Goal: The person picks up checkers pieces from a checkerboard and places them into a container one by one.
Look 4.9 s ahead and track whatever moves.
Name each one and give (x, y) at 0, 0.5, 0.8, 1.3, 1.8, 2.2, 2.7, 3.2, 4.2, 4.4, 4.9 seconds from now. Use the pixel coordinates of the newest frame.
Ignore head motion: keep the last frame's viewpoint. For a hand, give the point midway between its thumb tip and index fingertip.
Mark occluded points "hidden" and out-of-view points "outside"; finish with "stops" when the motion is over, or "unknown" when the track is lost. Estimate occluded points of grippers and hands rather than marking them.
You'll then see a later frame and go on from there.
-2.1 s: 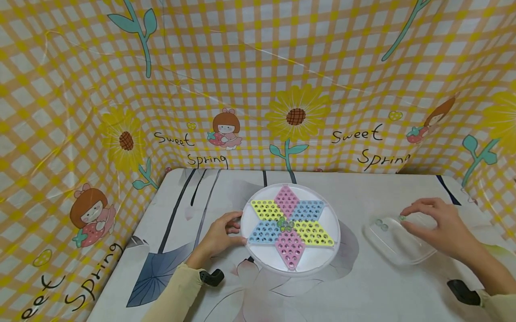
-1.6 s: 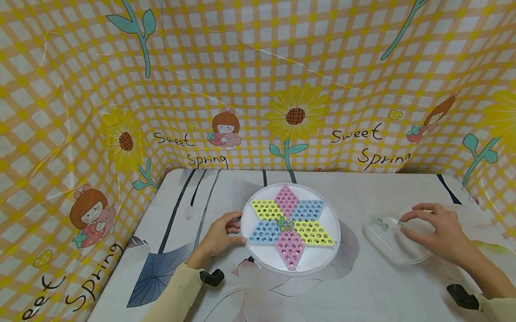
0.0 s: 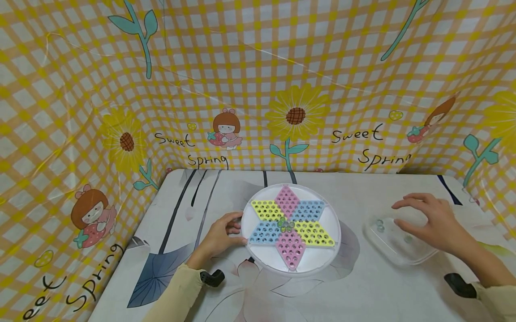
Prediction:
right hand: (406, 216) (393, 208) (379, 204) (356, 196) (335, 195) (325, 196) (316, 199) (310, 205) (303, 221) (303, 223) (305, 225)

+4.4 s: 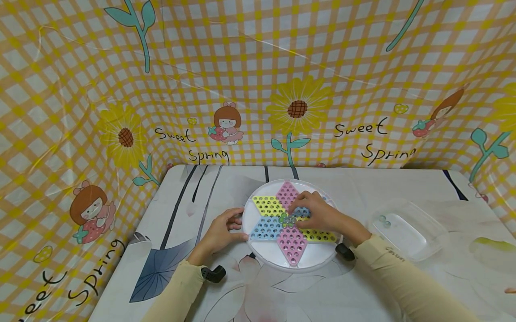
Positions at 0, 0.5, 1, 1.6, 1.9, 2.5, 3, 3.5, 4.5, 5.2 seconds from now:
pale blue glass marble: (292, 221) (293, 220) (293, 220) (293, 215) (295, 212) (303, 207) (315, 203) (332, 200) (381, 204) (404, 216)
right hand: (305, 219) (307, 221) (306, 221) (306, 214) (308, 212) (316, 208) (326, 204) (344, 201) (391, 207) (413, 215)

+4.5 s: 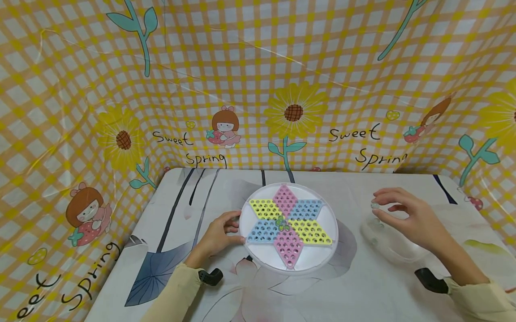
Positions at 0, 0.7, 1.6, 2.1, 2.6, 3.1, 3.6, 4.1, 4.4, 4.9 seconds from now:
pale blue glass marble: (375, 206) (397, 217) (398, 226) (386, 231) stops
right hand: (385, 208) (406, 217) (407, 227) (407, 224) (408, 222) (406, 215) (395, 202) (381, 195) (372, 192) (353, 191)

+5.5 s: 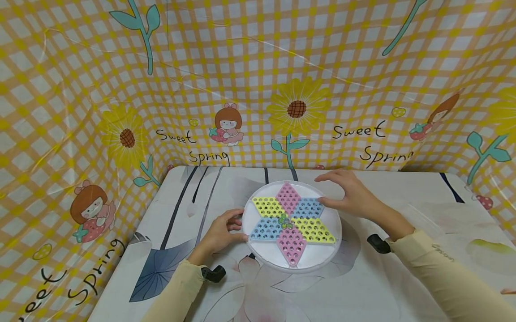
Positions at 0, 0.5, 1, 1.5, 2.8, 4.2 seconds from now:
green glass marble: (289, 226) (289, 226) (289, 226) (289, 226) (289, 225) (295, 206)
right hand: (330, 191) (316, 196) (307, 208) (303, 221) (304, 226) (308, 207)

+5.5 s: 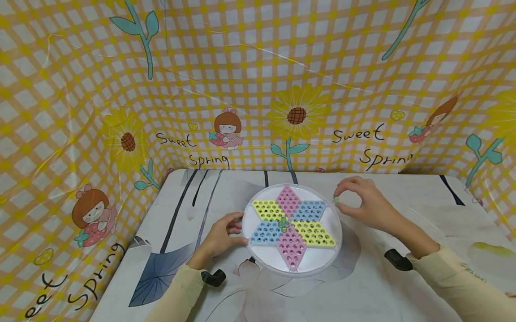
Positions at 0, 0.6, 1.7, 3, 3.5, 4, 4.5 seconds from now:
green glass marble: (337, 199) (361, 200) (388, 210) (402, 221) (391, 227) (391, 227) hidden
right hand: (349, 202) (374, 203) (399, 211) (413, 223) (413, 221) (412, 217) (410, 208)

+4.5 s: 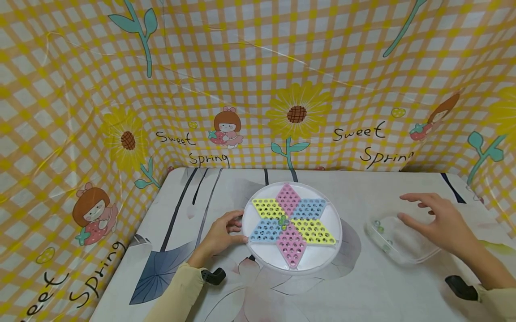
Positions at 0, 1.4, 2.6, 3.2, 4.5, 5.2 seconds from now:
right hand: (410, 206) (376, 187) (327, 184) (313, 189) (296, 214) (296, 216)

